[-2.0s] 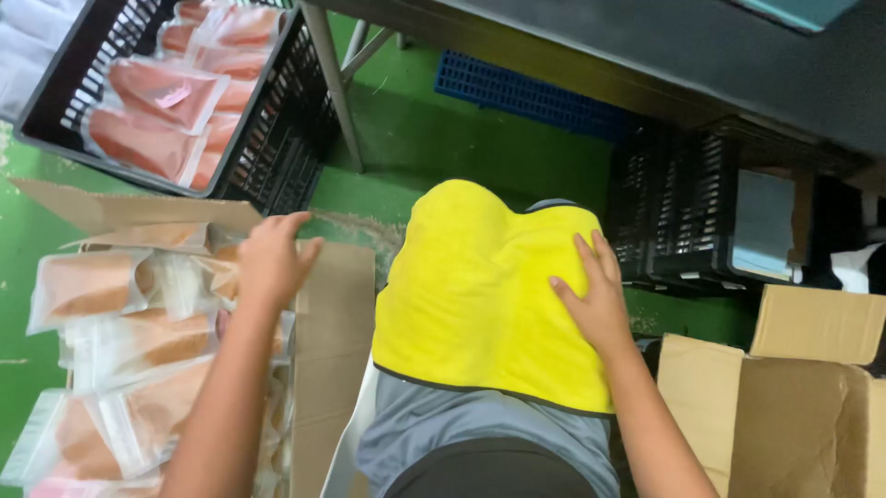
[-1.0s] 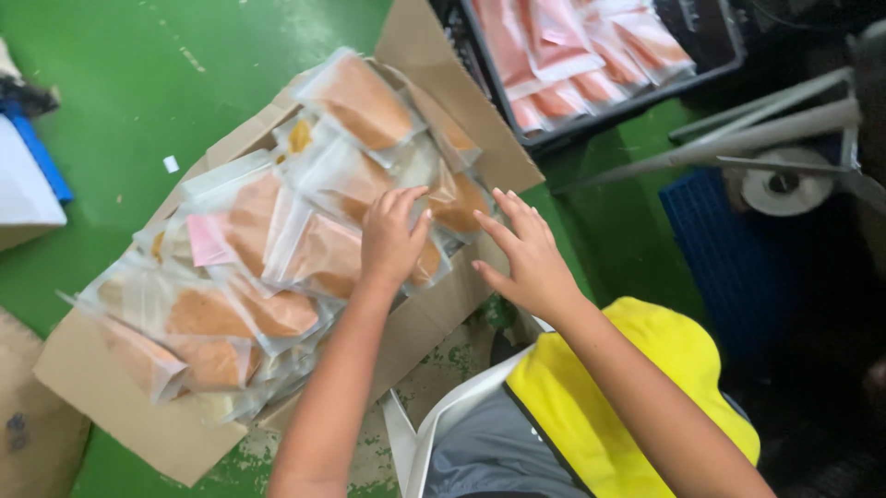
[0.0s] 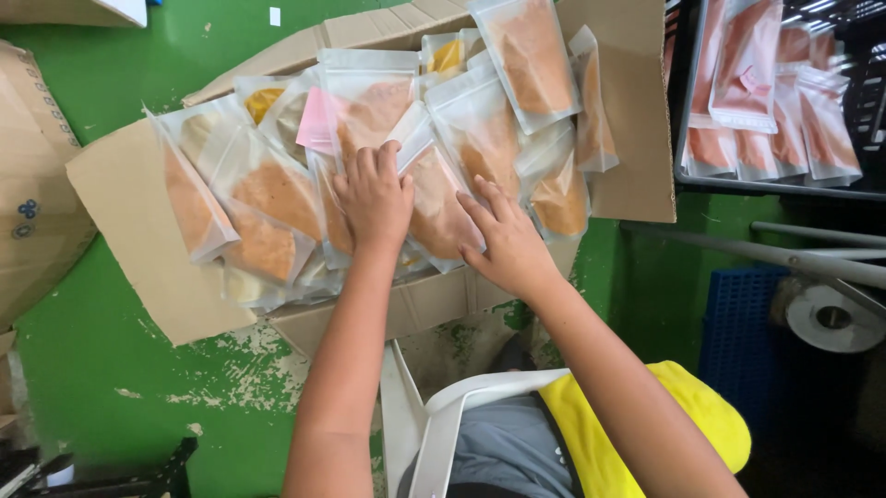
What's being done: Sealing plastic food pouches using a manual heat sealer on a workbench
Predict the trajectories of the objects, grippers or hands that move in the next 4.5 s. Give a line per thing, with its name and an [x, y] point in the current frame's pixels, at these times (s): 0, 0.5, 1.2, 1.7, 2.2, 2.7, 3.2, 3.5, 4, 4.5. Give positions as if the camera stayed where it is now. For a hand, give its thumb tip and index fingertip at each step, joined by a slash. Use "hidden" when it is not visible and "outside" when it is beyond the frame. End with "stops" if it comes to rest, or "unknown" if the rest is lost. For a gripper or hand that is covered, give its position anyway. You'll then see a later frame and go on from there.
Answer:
clear pouch of orange powder: [438, 202] [470, 214] [644, 280] outside outside outside outside outside outside outside
yellow towel with dark trim: [644, 429] [644, 429] [644, 429] [644, 429] [644, 429] [559, 409] [555, 403] [587, 447] [561, 408] [555, 401]
left hand: [405, 182]/[397, 146] [478, 197]/[461, 197] [670, 283]/[645, 291] outside outside outside outside outside outside outside
right hand: [464, 251]/[457, 196] [474, 259]/[474, 203] [588, 313]/[621, 263] [759, 471]/[856, 461] outside outside outside outside outside outside

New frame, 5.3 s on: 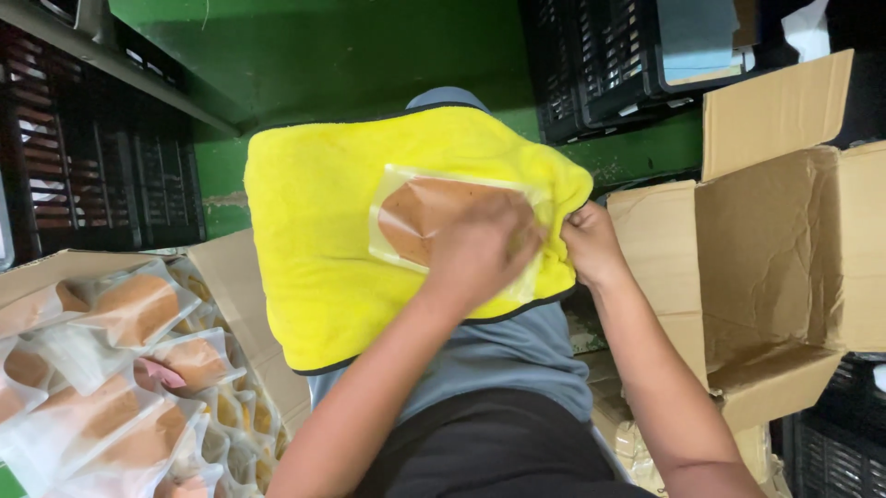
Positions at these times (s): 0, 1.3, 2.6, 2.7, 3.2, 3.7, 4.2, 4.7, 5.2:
clear pouch of orange powder: [446, 224] [450, 241] [447, 247] [451, 243] [431, 195] [443, 248] stops
left hand: [540, 237]/[529, 216] [523, 178]/[508, 207] [516, 187]/[506, 201] [516, 183]/[509, 193] [516, 231]/[501, 226] [526, 198]/[517, 183] [516, 194]/[504, 203] stops
right hand: [543, 218]/[537, 202] [523, 200]/[533, 178] [523, 211]/[538, 181] [524, 226]/[533, 182] [545, 202]/[543, 174] [535, 234]/[533, 186] [534, 208]/[536, 195] [533, 216]/[527, 193] [520, 215]/[518, 202]

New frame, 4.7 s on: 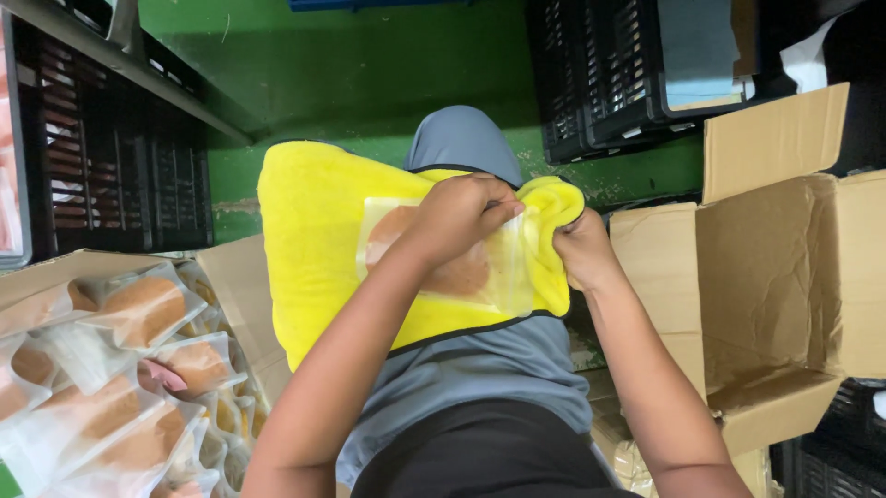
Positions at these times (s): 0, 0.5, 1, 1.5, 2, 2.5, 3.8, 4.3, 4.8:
clear pouch of orange powder: [450, 263] [449, 264] [450, 263] [449, 256] [448, 256] [449, 232] [437, 276] [496, 162] outside
left hand: [516, 209]/[510, 215] [516, 206]/[507, 219] [512, 208]/[506, 220] [508, 192]/[500, 202] [511, 194]/[501, 210] [490, 158]/[484, 174] [436, 317]/[436, 224] [494, 242]/[470, 178] [510, 25]/outside
right hand: [537, 230]/[532, 207] [524, 229]/[522, 216] [540, 215]/[535, 205] [525, 197]/[527, 187] [535, 206]/[517, 204] [540, 263]/[527, 243] [492, 256]/[480, 258] [606, 70]/[591, 72] unknown

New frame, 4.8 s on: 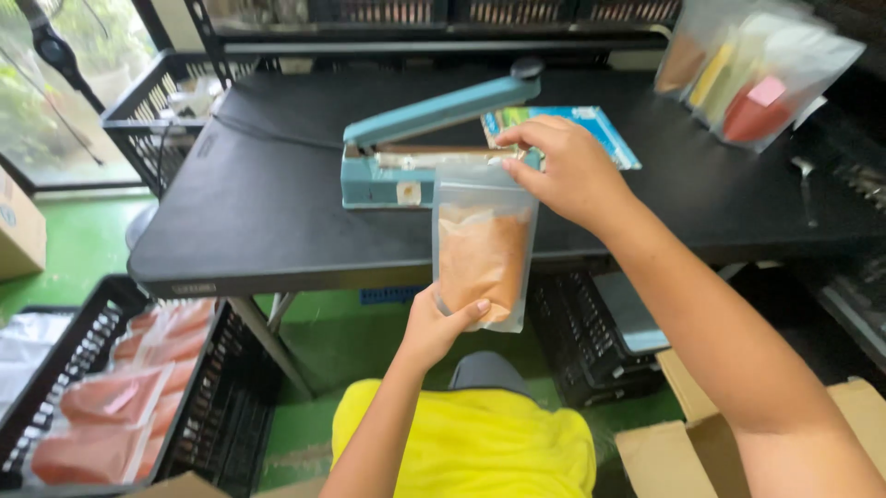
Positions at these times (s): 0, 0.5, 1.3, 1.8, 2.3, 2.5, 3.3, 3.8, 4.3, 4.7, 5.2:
clear pouch of orange powder: [482, 249] [455, 201] [448, 205] [448, 211] [451, 212] [450, 214] [450, 211] [450, 215] [449, 214] [449, 214] [450, 206]
left hand: [489, 301]/[473, 290] [465, 224]/[452, 233] [456, 228]/[463, 228] [459, 228]/[440, 233] [460, 231]/[442, 235] [459, 233]/[440, 234] [459, 235]/[439, 235] [459, 235]/[441, 236] [459, 236]/[443, 237] [458, 236]/[441, 238] [453, 227]/[446, 236]
right hand: [504, 164]/[500, 145] [519, 118]/[499, 51] [502, 185]/[501, 107] [497, 205]/[501, 112] [500, 205]/[503, 112] [498, 204]/[503, 112] [492, 189]/[502, 116] [490, 186]/[503, 120] [488, 185]/[504, 121] [485, 185]/[503, 119] [490, 174]/[499, 91]

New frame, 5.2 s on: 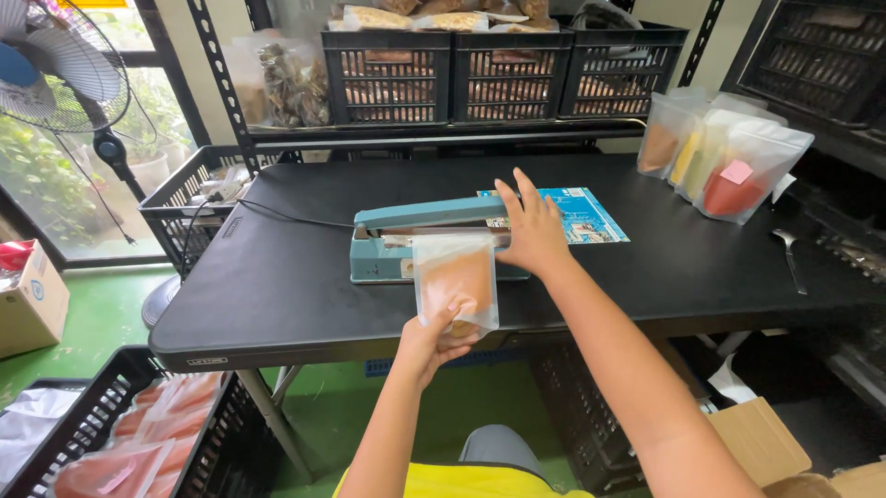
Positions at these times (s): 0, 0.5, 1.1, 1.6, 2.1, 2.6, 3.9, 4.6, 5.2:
clear pouch of orange powder: [455, 284] [480, 268] [623, 224] [640, 204] [650, 199] [650, 199] hidden hidden hidden
left hand: [459, 302]/[453, 310] [483, 304]/[474, 305] [626, 277]/[608, 267] [624, 244]/[598, 217] [607, 239]/[589, 207] [565, 258]/[559, 237] outside outside outside
right hand: [493, 252]/[498, 181] [526, 204]/[549, 157] [657, 193]/[654, 196] [679, 184]/[679, 188] [677, 196]/[716, 164] [588, 214]/[588, 195] outside outside outside

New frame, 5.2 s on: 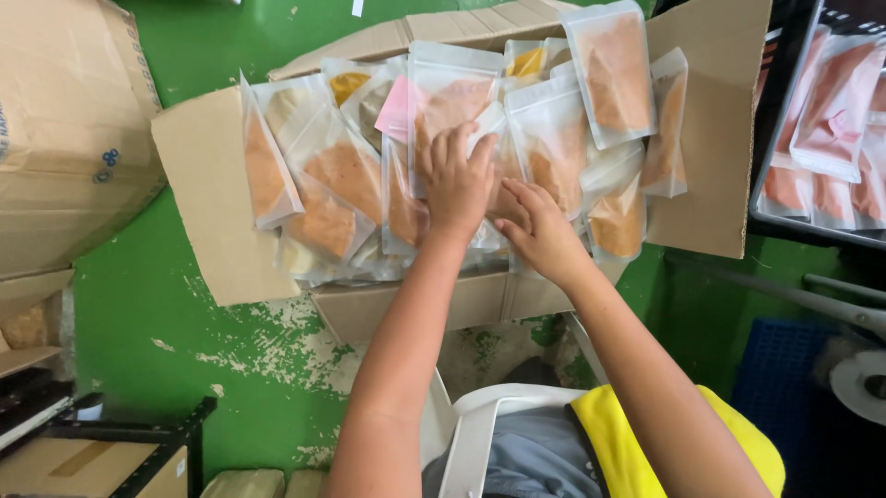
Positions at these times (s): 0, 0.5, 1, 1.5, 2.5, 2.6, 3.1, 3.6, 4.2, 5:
clear pouch of orange powder: [498, 173] [498, 173] [511, 183] [593, 220] outside outside outside outside outside outside
yellow towel with dark trim: [671, 445] [671, 445] [671, 445] [671, 445] [671, 445] [671, 445] [671, 445] outside outside outside
left hand: [489, 163]/[493, 138] [472, 169]/[458, 151] [517, 185]/[497, 176] [610, 261]/[581, 254] outside outside outside outside outside outside
right hand: [499, 223]/[502, 180] [501, 237]/[511, 182] [509, 232]/[521, 182] [565, 229]/[582, 192] [773, 477]/[815, 457] outside/[795, 483] outside outside outside outside

